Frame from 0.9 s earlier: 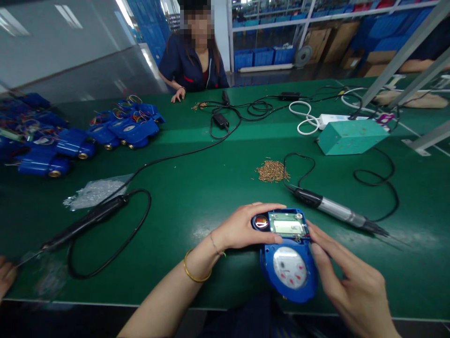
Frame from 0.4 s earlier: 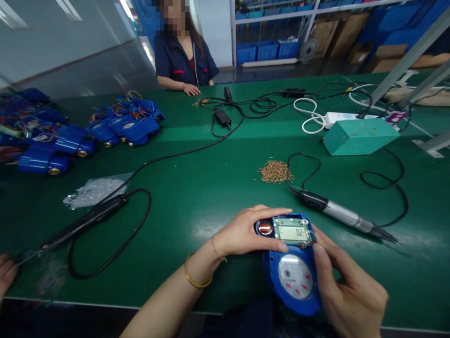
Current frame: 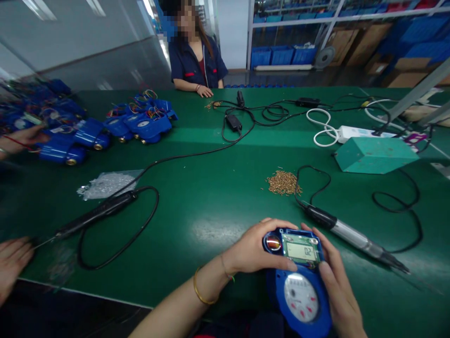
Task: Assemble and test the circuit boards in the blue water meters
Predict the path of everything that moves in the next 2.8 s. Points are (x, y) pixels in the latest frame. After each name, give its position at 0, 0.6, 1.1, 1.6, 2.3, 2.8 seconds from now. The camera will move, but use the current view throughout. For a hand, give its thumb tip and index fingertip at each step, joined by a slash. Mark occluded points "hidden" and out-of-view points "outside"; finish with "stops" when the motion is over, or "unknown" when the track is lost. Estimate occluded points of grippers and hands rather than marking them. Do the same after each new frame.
blue water meter with exposed circuit board: (300, 273) (295, 265) (292, 252) (293, 262) (296, 265) (298, 268)
small brass screw: hidden hidden hidden (284, 188) (280, 224) (285, 230)
left hand: (305, 277)/(299, 230) (298, 277)/(291, 234) (297, 273)/(290, 235) (298, 274)/(294, 230) (297, 272)/(287, 223) (304, 275)/(290, 221)
right hand: (319, 260)/(315, 231) (321, 264)/(313, 239) (271, 190)/(269, 192) (281, 187)/(283, 190) (279, 224)/(287, 229) (278, 230)/(293, 237)

